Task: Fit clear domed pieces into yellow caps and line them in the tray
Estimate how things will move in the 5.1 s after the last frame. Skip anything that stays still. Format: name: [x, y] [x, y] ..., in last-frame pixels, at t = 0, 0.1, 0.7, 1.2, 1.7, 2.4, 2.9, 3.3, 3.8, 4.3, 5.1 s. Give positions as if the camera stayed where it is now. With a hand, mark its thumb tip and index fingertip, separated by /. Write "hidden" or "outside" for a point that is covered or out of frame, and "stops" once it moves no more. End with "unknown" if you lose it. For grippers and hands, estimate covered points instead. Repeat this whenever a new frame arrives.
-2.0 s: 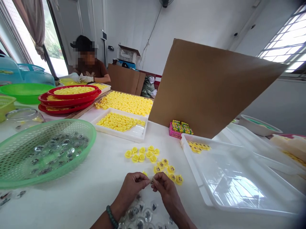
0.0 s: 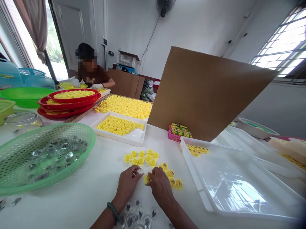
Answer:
yellow plastic cap: [147, 179] [148, 177] [155, 170] stops
yellow plastic cap: [135, 162] [134, 164] hidden hidden [136, 170] [136, 170] [136, 170] [137, 170] [144, 181] [143, 184] [145, 186]
clear domed piece: hidden hidden [152, 213] [153, 198] [149, 181] [147, 183] [144, 180] [150, 176] [151, 181] [145, 183] [145, 184]
left hand: [140, 174]/[140, 170] [134, 167]/[135, 163] [135, 173]/[139, 168] [136, 174]/[140, 168] [151, 180]/[149, 182] [148, 180]/[147, 181] [147, 177]/[145, 178] [134, 167]/[137, 163] [139, 174]/[144, 172] [140, 182]/[143, 180] [143, 185]/[144, 181]
right hand: [149, 181]/[149, 183] [151, 179]/[151, 181] [158, 222]/[150, 214] [156, 198]/[155, 205] [150, 183]/[149, 190] [147, 184]/[149, 183] [142, 187]/[144, 177] [147, 178]/[145, 171] [151, 185]/[148, 177] [148, 186]/[144, 187] [149, 187]/[145, 190]

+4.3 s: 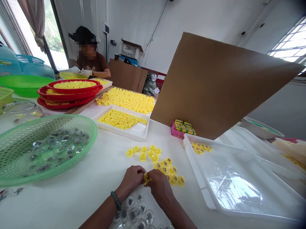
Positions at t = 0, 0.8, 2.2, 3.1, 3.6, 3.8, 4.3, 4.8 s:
clear domed piece: hidden hidden hidden [158, 212] [159, 196] [158, 185] [154, 188] [155, 189]
left hand: [143, 176]/[146, 175] [146, 180]/[148, 176] [129, 154]/[130, 154] [150, 179]/[153, 175] [154, 182]/[155, 177] [159, 183]/[157, 185] [159, 189]/[158, 183] [149, 197]/[156, 178]
right hand: [151, 181]/[147, 182] [152, 182]/[148, 185] [142, 153]/[149, 145] [161, 217]/[159, 211] [160, 195]/[162, 200] [161, 188]/[159, 193] [155, 191]/[156, 193] [155, 199]/[152, 192]

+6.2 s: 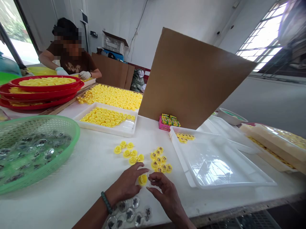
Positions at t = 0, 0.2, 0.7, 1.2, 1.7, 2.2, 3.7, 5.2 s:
yellow plastic cap: [143, 179] [143, 180] [142, 177] [143, 179] [151, 171] [151, 172] hidden hidden
clear domed piece: [150, 182] [152, 181] [147, 178] [144, 177] [148, 174] [152, 171] hidden hidden
clear domed piece: hidden hidden hidden hidden hidden [138, 206] [140, 175] [147, 176]
left hand: [137, 188]/[149, 171] [141, 187]/[148, 177] [141, 179]/[141, 178] [138, 178]/[143, 180] [133, 169]/[135, 170] [135, 185]/[136, 188] [141, 174]/[140, 170] [140, 167]/[138, 161]
right hand: [150, 188]/[151, 179] [151, 183]/[152, 177] [147, 180]/[143, 175] [148, 178]/[146, 182] [152, 176]/[147, 173] [143, 207]/[135, 205] [141, 178]/[139, 164] [146, 181]/[144, 170]

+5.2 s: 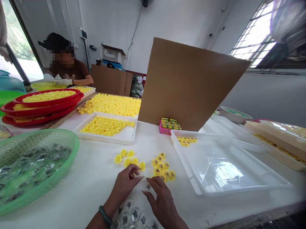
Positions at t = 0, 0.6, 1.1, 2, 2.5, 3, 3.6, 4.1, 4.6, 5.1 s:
yellow plastic cap: [135, 162] [136, 170] [137, 175] [144, 186] [144, 186] [145, 187] [150, 169] stops
clear domed piece: [148, 186] [151, 188] [152, 190] [149, 185] [146, 184] [146, 186] [149, 175] [151, 167] stops
yellow plastic cap: [142, 166] [142, 166] [142, 166] [142, 166] [142, 166] [142, 166] [142, 166] [136, 175] [137, 180] [139, 181]
clear domed piece: hidden hidden hidden hidden hidden hidden hidden hidden [156, 227] [152, 198]
left hand: [141, 177]/[138, 171] [136, 175]/[139, 166] [137, 181]/[140, 168] [138, 191]/[144, 185] [143, 191]/[143, 187] [142, 188]/[141, 188] [134, 175]/[132, 178] [139, 182]/[139, 169] [137, 184]/[140, 177] [138, 186]/[142, 177]
right hand: [148, 191]/[145, 179] [151, 195]/[149, 188] [149, 195]/[151, 191] [149, 191]/[148, 189] [150, 189]/[148, 191] [146, 191]/[147, 192] [151, 170]/[152, 172] [145, 187]/[139, 182] outside/[154, 226] [154, 198]/[153, 199]

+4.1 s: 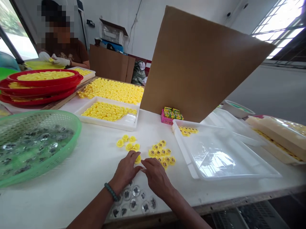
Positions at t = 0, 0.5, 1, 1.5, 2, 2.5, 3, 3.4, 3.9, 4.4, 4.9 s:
yellow plastic cap: [138, 158] [139, 163] [140, 164] [140, 165] [142, 170] [142, 171] [143, 173] [149, 159] hidden hidden hidden
clear domed piece: hidden [155, 202] [153, 179] [151, 176] [150, 170] [144, 170] [144, 172] hidden hidden hidden hidden
yellow plastic cap: [136, 147] [136, 147] [136, 147] [136, 147] [136, 147] [136, 147] [136, 147] [136, 147] [135, 151] [140, 162] [141, 165]
left hand: [140, 165]/[141, 153] [139, 166]/[142, 161] [140, 168]/[144, 161] [140, 168]/[142, 163] [141, 173]/[145, 170] [142, 172]/[144, 170] [144, 168]/[144, 169] [133, 151]/[135, 148] [128, 149]/[133, 146] [143, 168]/[144, 158] [140, 167]/[145, 162]
right hand: [147, 169]/[142, 165] [155, 207]/[154, 201] [155, 178]/[153, 180] [151, 178]/[151, 179] [152, 175]/[148, 170] [148, 171]/[144, 176] [148, 176]/[142, 176] [153, 162]/[149, 164] [143, 155]/[134, 149] [147, 196]/[141, 193] [149, 188]/[146, 188]

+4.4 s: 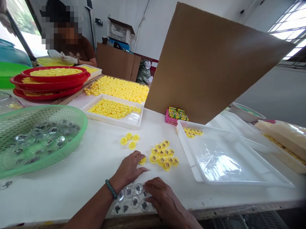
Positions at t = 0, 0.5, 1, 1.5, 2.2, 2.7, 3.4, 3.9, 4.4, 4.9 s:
clear domed piece: hidden [157, 204] [165, 201] [159, 179] [158, 181] [153, 175] [148, 164] [148, 170] stops
left hand: [146, 167]/[147, 158] [143, 166]/[147, 161] [143, 165]/[148, 159] [143, 166]/[148, 159] [142, 167]/[147, 157] [140, 168]/[148, 159] [148, 162]/[146, 158] [149, 174]/[148, 161] [150, 168]/[148, 158] [150, 170]/[149, 159]
right hand: [149, 195]/[143, 192] [152, 187]/[148, 187] [170, 202]/[165, 203] [160, 179]/[162, 182] [157, 184]/[158, 180] [154, 175]/[156, 177] [150, 162]/[149, 170] [148, 174]/[147, 170] [149, 171]/[150, 167] [150, 172]/[153, 170]

